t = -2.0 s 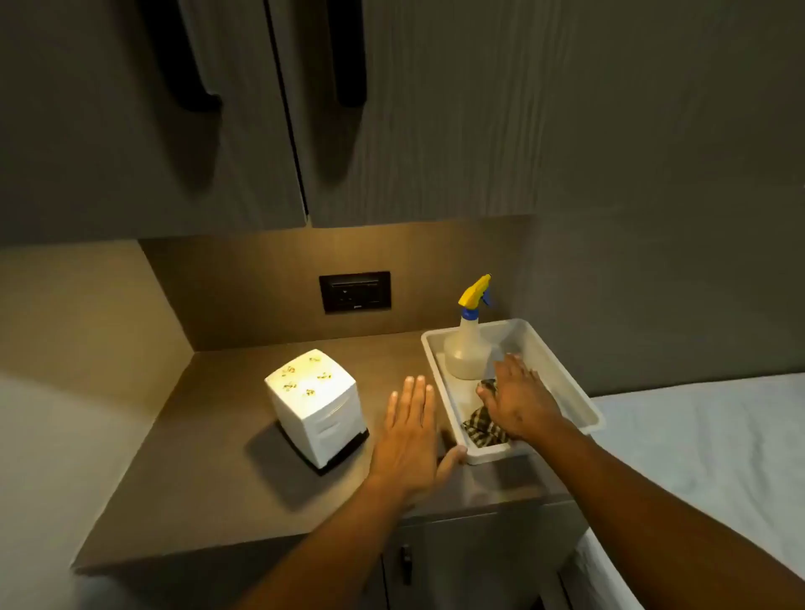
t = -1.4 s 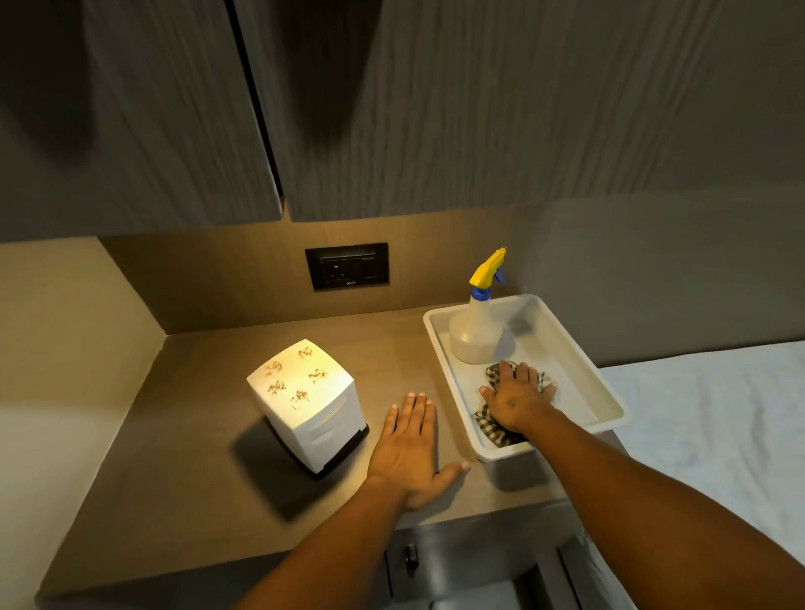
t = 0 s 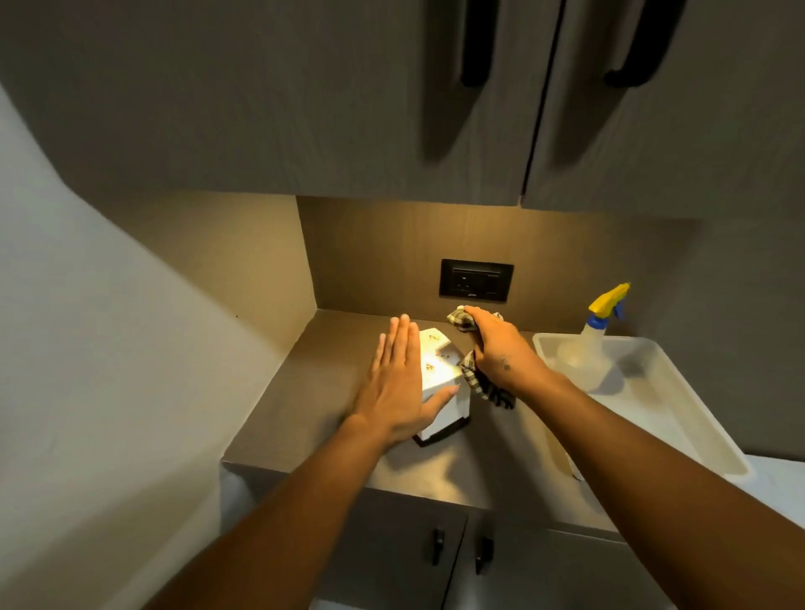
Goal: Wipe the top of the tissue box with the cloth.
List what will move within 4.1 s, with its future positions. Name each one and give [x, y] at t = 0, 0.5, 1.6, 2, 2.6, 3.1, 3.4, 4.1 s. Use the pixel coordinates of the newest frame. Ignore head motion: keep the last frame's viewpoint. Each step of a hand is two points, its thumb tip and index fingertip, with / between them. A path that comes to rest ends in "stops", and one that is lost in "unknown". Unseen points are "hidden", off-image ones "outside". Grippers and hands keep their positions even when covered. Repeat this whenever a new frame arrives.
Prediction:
checkered cloth: [479, 361] [439, 360] [427, 346] [428, 345] [405, 341] [410, 348] [437, 345] [439, 361]
left hand: [456, 384]/[411, 320] [445, 404]/[384, 327] [441, 406]/[399, 343] stops
right hand: [472, 341]/[458, 312] [437, 334]/[437, 318] [432, 337]/[426, 319] [434, 331]/[430, 321] [416, 348]/[400, 324] [424, 362]/[403, 336] [441, 338]/[430, 324] [454, 376]/[429, 347]

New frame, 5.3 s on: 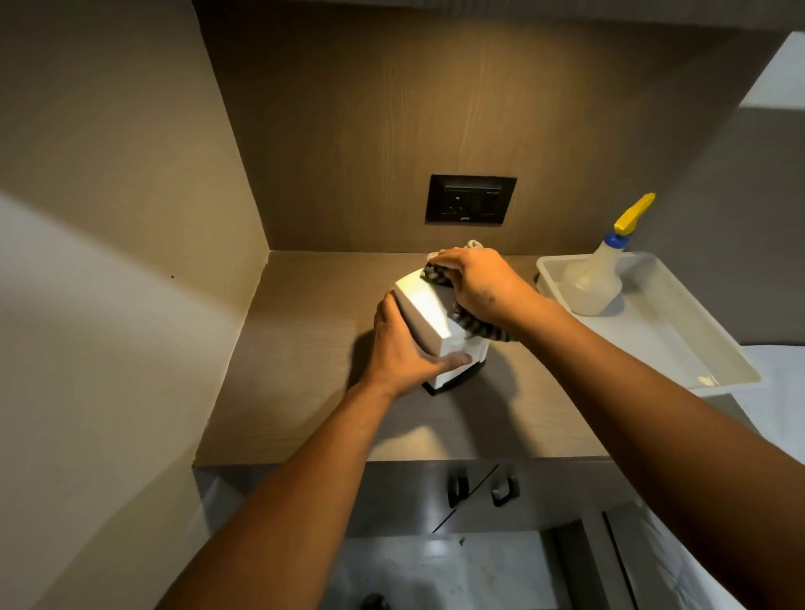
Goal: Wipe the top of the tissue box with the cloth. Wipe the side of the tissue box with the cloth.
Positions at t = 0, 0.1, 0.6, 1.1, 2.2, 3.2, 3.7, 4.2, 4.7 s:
checkered cloth: [462, 296] [463, 301] [461, 291] [536, 337] [467, 315] [465, 329] [471, 353] [469, 331] [469, 339]
left hand: [472, 361]/[403, 290] [471, 360]/[403, 291] [471, 362]/[404, 291] [473, 362]/[414, 269] [461, 274]/[447, 249] stops
right hand: [452, 280]/[430, 254] [456, 294]/[429, 271] [452, 269]/[430, 251] [559, 307]/[547, 295] [492, 285]/[488, 275] [487, 300]/[478, 287] [484, 333]/[482, 309] [486, 289]/[476, 270] [486, 308]/[481, 290]

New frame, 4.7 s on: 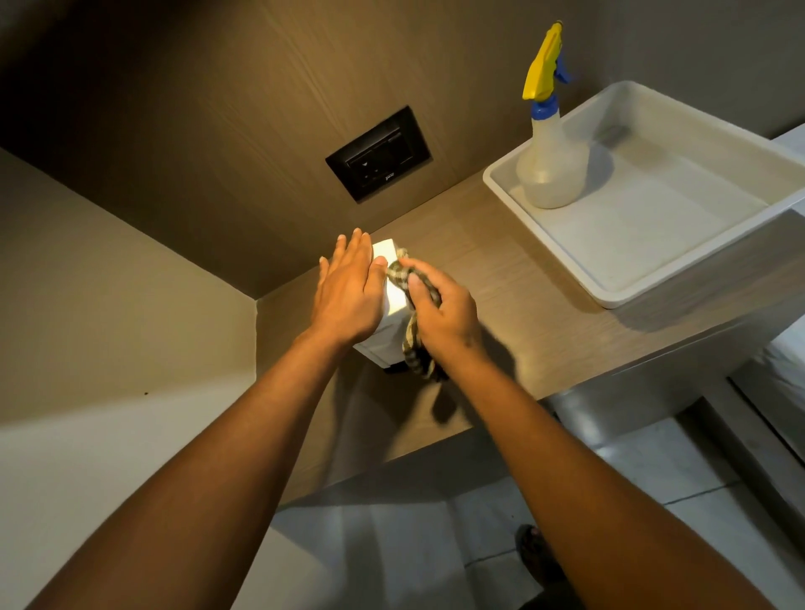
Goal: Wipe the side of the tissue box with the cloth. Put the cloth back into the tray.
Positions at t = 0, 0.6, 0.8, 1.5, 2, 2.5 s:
checkered cloth: [413, 317] [419, 315] [404, 286] [404, 276] [531, 212] [659, 196]
left hand: [375, 255]/[364, 230] [378, 257]/[364, 231] [376, 255]/[363, 231] [377, 254]/[362, 231] [399, 229]/[366, 199] [537, 274]/[495, 250]
right hand: [413, 278]/[404, 260] [428, 270]/[425, 261] [405, 234]/[397, 224] [395, 224]/[387, 218] [547, 159]/[524, 169] [634, 138]/[629, 138]

